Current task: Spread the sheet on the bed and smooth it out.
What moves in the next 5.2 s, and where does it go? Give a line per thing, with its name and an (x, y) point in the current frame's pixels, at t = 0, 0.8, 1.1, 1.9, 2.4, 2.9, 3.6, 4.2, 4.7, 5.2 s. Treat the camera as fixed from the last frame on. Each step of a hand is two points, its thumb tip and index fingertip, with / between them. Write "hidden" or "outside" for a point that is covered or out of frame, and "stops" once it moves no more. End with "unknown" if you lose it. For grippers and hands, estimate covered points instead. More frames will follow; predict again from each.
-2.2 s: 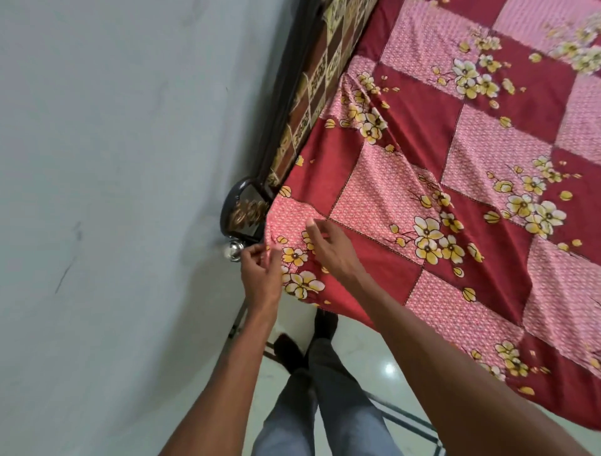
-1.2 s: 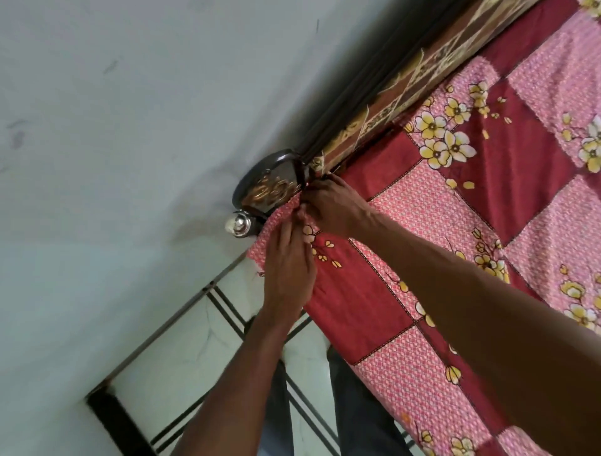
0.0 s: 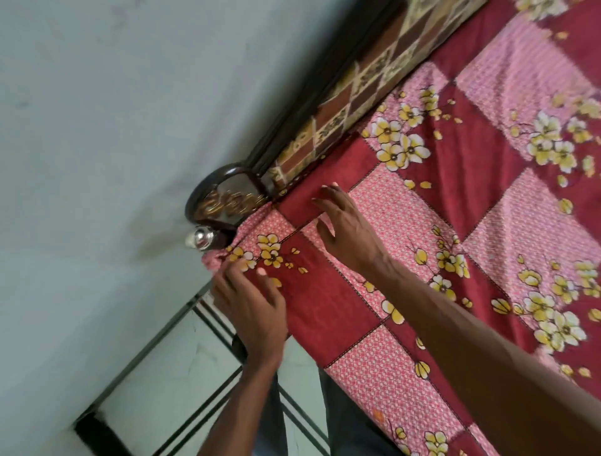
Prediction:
red and pink checkered floral bedsheet: (460, 216) (536, 212) (500, 206) (502, 207) (468, 213) (445, 203) (400, 216) (383, 205) (407, 235) (429, 294)
left hand: (262, 276)/(250, 262) (284, 202)/(283, 201) (282, 198)/(276, 204) (274, 198)/(268, 201) (258, 222)/(253, 220) (267, 234)/(258, 221) (230, 252)/(243, 253) (235, 262)/(265, 254) (237, 269)/(252, 273) (252, 295)/(251, 292)
right hand: (323, 223)/(315, 200) (396, 209)/(412, 184) (374, 207)/(389, 180) (339, 213)/(348, 179) (327, 216)/(337, 184) (297, 219)/(295, 193) (261, 223)/(272, 219) (249, 212)/(277, 219) (289, 258)/(283, 251) (297, 352)/(282, 356)

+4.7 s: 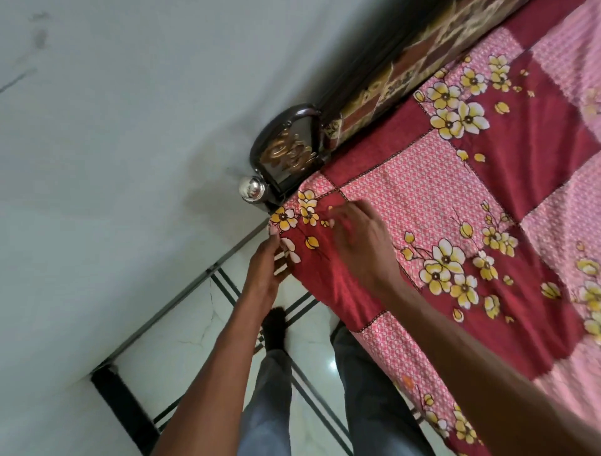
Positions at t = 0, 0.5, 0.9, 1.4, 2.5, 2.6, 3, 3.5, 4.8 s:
red and pink checkered floral bedsheet: (470, 207) (482, 272) (473, 290) (486, 292) (476, 315) (476, 319) (463, 301) (474, 316) (525, 374)
left hand: (278, 231)/(290, 238) (286, 261)/(285, 259) (290, 266)/(290, 260) (298, 271)/(300, 263) (318, 276)/(324, 276) (313, 274)/(326, 278) (286, 255)/(292, 266) (272, 233)/(281, 247) outside/(435, 428)
right hand: (339, 221)/(331, 215) (335, 319)/(316, 323) (342, 324)/(347, 319) (339, 328)/(352, 324) (406, 372)/(387, 345) (415, 376)/(393, 346) (407, 354)/(391, 332) (399, 353)/(382, 345) outside/(450, 450)

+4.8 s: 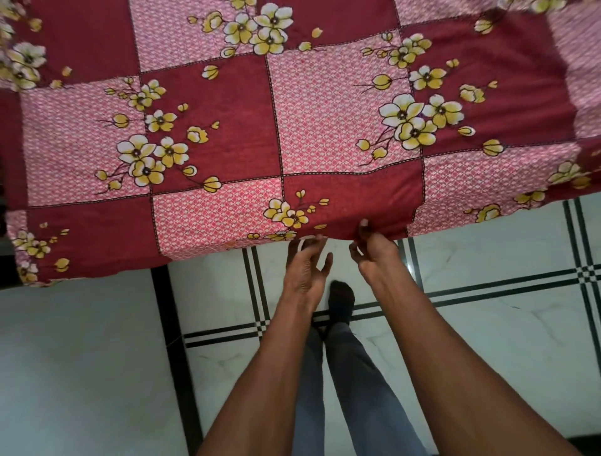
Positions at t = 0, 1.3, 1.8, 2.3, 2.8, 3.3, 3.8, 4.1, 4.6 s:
red and pink checkered floral bedsheet: (291, 122) (289, 113) (305, 99) (404, 95) (443, 105) (436, 102) (456, 90) (463, 86) (530, 56)
left hand: (328, 243)/(311, 229) (281, 231)/(295, 222) (274, 243)/(293, 240) (443, 215)/(426, 199) (489, 193)/(459, 194) (475, 195)/(472, 201) (452, 198)/(463, 185) (437, 197)/(447, 189) (547, 212)/(524, 196)
right hand: (356, 218)/(363, 224) (386, 206)/(370, 204) (432, 201)/(379, 201) (481, 194)/(470, 195) (499, 207)/(493, 201) (485, 189)/(476, 194) (593, 163)/(520, 169) (580, 162)/(528, 168) outside/(586, 179)

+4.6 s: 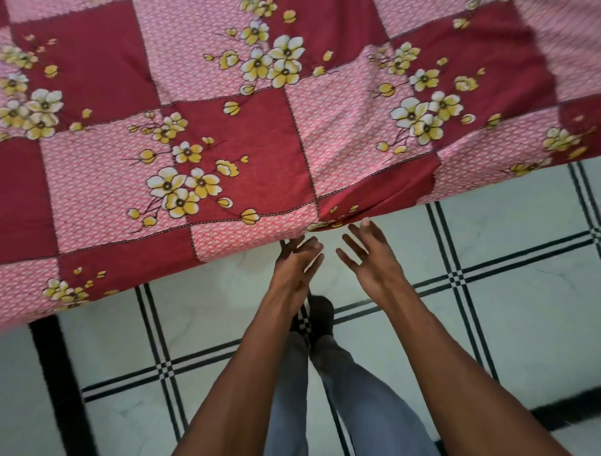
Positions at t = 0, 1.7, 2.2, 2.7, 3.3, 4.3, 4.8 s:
red and pink checkered floral bedsheet: (272, 122) hidden (344, 114) (387, 100) (434, 91) (432, 88) (441, 86)

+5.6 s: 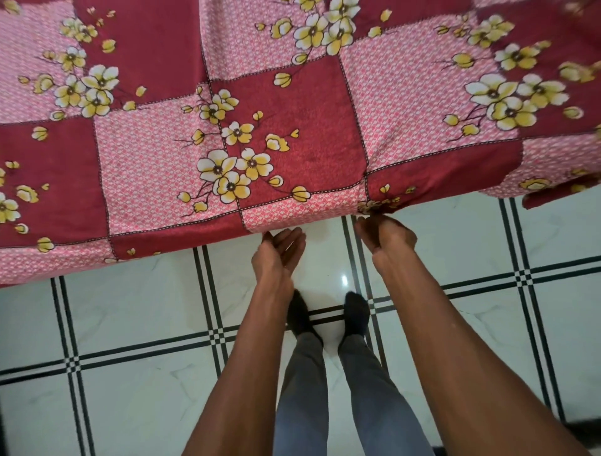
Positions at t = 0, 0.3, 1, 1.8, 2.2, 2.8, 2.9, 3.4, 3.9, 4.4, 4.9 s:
red and pink checkered floral bedsheet: (282, 113) (309, 109) (384, 96) (383, 106) (373, 102) (378, 95) (374, 95) (427, 69) (462, 58) (431, 67) (439, 65)
left hand: (271, 231)/(289, 231) (328, 247)/(332, 242) (415, 219)/(400, 204) (419, 205)/(414, 204) (422, 193)/(415, 202) (389, 193)/(403, 179) (397, 197)/(409, 192) (521, 196)/(510, 170) (550, 177)/(552, 175) (538, 164)/(519, 165) (510, 168)/(516, 158)
right hand: (363, 218)/(364, 218) (379, 224)/(386, 218) (492, 175)/(488, 172) (477, 190)/(487, 180) (479, 187)/(485, 184) (492, 171)/(476, 167) (496, 181)/(484, 180) (596, 155)/(562, 155) outside (583, 155)/(573, 154) (560, 152)/(546, 153)

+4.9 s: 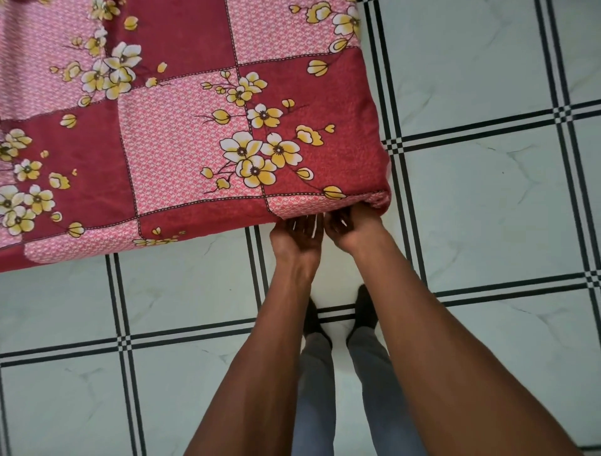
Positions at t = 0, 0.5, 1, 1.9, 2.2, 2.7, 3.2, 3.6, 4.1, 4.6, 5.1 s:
red and pink checkered floral bedsheet: (183, 118) (189, 103) (222, 101) (205, 100) (220, 102) (238, 99) (234, 94) (233, 88) (232, 90) (258, 68) (243, 64)
left hand: (291, 211)/(301, 201) (336, 231)/(343, 229) (353, 217)/(361, 206) (374, 204)/(364, 201) (381, 202)/(369, 192) (349, 207)/(342, 198) (341, 212)/(335, 211) (358, 213)/(352, 201) (327, 221)/(328, 207) (358, 177)/(344, 185) (359, 185)/(350, 208)
right hand: (340, 197)/(334, 196) (405, 196)/(382, 216) (414, 201)/(394, 190) (388, 177)/(377, 173) (393, 174)/(376, 166) (376, 142)/(367, 139) (367, 146)/(356, 141) (378, 147)/(368, 140) (368, 139)/(356, 145) (348, 144)/(343, 139) (352, 144)/(348, 130)

